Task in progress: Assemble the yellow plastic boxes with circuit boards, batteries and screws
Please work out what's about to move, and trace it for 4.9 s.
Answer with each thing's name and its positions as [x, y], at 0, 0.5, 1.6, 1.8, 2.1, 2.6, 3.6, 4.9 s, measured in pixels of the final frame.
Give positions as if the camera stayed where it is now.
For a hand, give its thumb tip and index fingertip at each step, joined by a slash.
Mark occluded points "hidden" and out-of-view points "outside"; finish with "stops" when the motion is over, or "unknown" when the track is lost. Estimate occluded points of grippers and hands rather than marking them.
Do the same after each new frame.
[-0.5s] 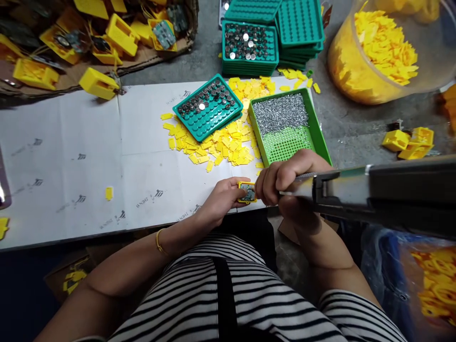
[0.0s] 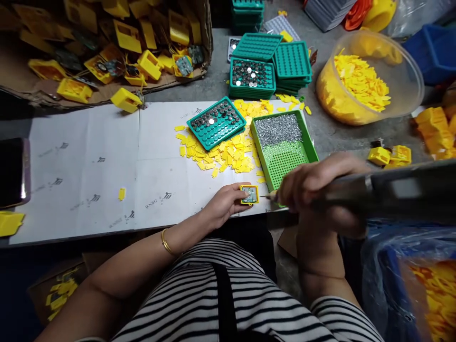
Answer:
grey electric screwdriver: [378, 193] [373, 174] stops
yellow plastic box: [249, 195] [233, 196] [193, 179] [193, 178] [188, 176] [188, 163] [185, 167] [185, 174]
button cell batteries: hidden hidden hidden hidden hidden [199, 148] [201, 158] [194, 172]
left hand: [251, 192]/[254, 187] [230, 203]/[240, 187] [193, 170]/[199, 166] [192, 169]/[200, 166] [188, 166]/[196, 163] [183, 156]/[189, 152] [188, 166]/[186, 157] [186, 167]/[191, 160]
right hand: [325, 201]/[315, 177] [286, 206]/[285, 173] [222, 117]/[221, 117] [220, 118]/[216, 117] [222, 121]/[216, 118] [201, 148]/[202, 147] [197, 165]/[199, 162] [196, 171]/[197, 172]

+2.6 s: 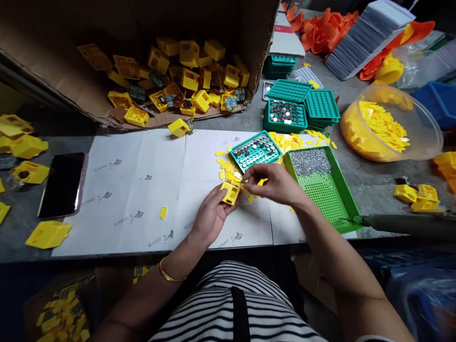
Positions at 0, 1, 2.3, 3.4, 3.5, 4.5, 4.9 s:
yellow plastic box: [230, 193] [231, 198] [228, 204] [225, 216] [225, 214] [237, 212] [236, 213]
button cell batteries: [244, 181] [243, 190] [236, 203] [227, 212] [226, 210] hidden hidden
left hand: [228, 187]/[231, 182] [234, 198]/[231, 188] [232, 198]/[232, 190] [231, 213]/[226, 203] [230, 211]/[227, 202] [230, 203]/[237, 198] [236, 205]/[239, 202]
right hand: [247, 182]/[246, 180] [239, 196]/[241, 193] [238, 202]/[238, 202] [240, 215]/[238, 204] [247, 191]/[245, 188] [240, 208]/[242, 207] [238, 210]/[233, 205]

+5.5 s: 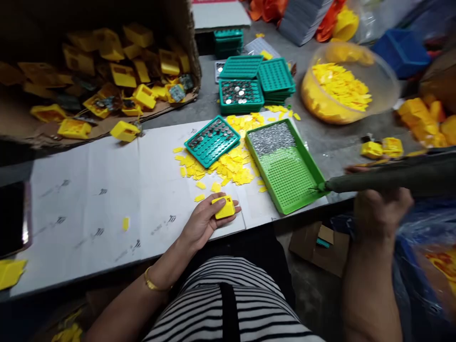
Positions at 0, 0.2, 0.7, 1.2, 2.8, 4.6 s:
grey electric screwdriver: [413, 162] [435, 157] [368, 131] [357, 130] hidden [325, 187]
yellow plastic box: [224, 207] [235, 209] [251, 208] [251, 208] [252, 208] hidden
yellow battery cover: [225, 204] [236, 207] [252, 205] [252, 205] [253, 205] hidden
left hand: [227, 199]/[225, 195] [239, 201]/[239, 198] [255, 200]/[257, 200] [254, 200]/[256, 199] [257, 202]/[258, 204] [171, 222]/[149, 198]

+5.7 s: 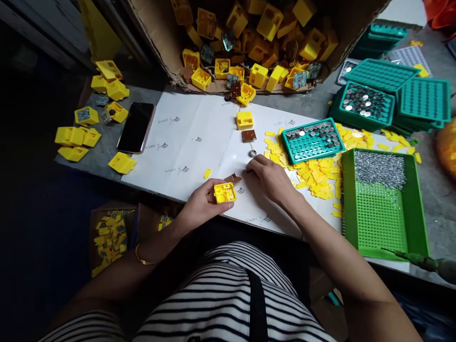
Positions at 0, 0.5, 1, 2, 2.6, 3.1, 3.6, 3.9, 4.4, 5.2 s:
yellow plastic box: [224, 193] [223, 187] [231, 186] [245, 187] [249, 200] [247, 209] [245, 207] [247, 208] [248, 203] [254, 216]
circuit board with wired buzzer: [232, 180] [227, 173] [231, 170] [255, 181] [257, 184] [264, 203] [268, 194] [268, 195] [267, 196] [274, 201]
left hand: [233, 202]/[226, 184] [217, 181]/[229, 174] [222, 178]/[234, 176] [245, 195]/[246, 177] [255, 206]/[250, 189] [257, 213]/[254, 199] [253, 209]/[251, 199] [254, 210]/[251, 199] [256, 201]/[253, 191] [259, 210]/[260, 209]
right hand: [252, 170]/[247, 171] [253, 174]/[246, 174] [253, 176]/[250, 174] [246, 196]/[246, 195] [271, 201]/[276, 178] [271, 206]/[262, 197] [275, 204]/[268, 192] [274, 197]/[271, 196] [274, 202]/[267, 195] [284, 199]/[274, 200]

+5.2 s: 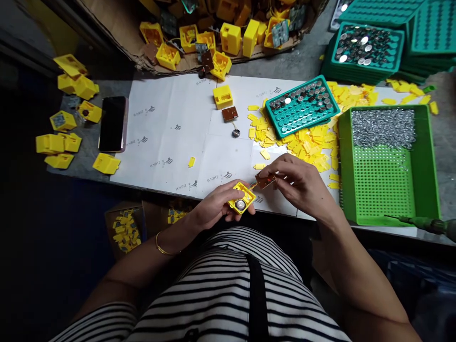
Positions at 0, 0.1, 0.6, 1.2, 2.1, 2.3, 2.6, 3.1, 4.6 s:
yellow plastic box: [242, 198] [243, 198] [242, 194] [242, 193] [243, 183] [243, 184] [243, 191] [245, 195] [250, 199]
circuit board with wired buzzer: [266, 180] [265, 180] [264, 174] [263, 175] [256, 183] [254, 192] [250, 198] [249, 198] [248, 206]
left hand: [246, 190]/[249, 190] [247, 191]/[250, 189] [246, 189]/[249, 186] [246, 187]/[248, 183] [238, 182]/[242, 169] [244, 189]/[243, 170] [245, 202]/[245, 180] [248, 207]/[248, 183] [254, 209]/[256, 188]
right hand: [271, 175]/[261, 177] [273, 176]/[262, 178] [266, 174]/[266, 166] [267, 181]/[259, 172] [252, 188]/[258, 181] [257, 194]/[256, 189] [258, 203]/[255, 193] [255, 203]/[252, 192] [259, 209]/[252, 205]

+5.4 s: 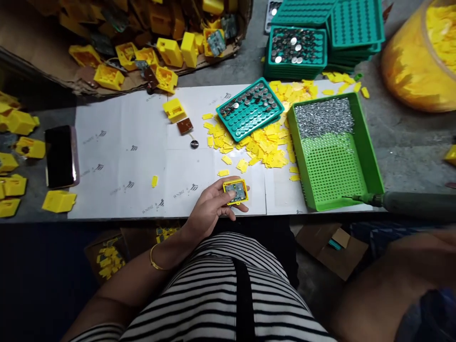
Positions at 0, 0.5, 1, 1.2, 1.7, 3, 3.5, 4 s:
grey electric screwdriver: [417, 206] hidden outside outside hidden hidden hidden hidden
yellow plastic box: [235, 191] [283, 202] [285, 201] [285, 201] [283, 197] [285, 192] [275, 188] [264, 198]
circuit board with wired buzzer: [236, 192] [284, 203] [286, 202] [285, 201] [284, 198] [286, 193] [275, 192] hidden
left hand: [238, 189]/[240, 178] [291, 202]/[288, 196] [291, 200]/[290, 194] [290, 199]/[289, 193] [289, 197]/[289, 192] [294, 198]/[293, 196] [271, 176]/[282, 179] [264, 199]/[264, 180]

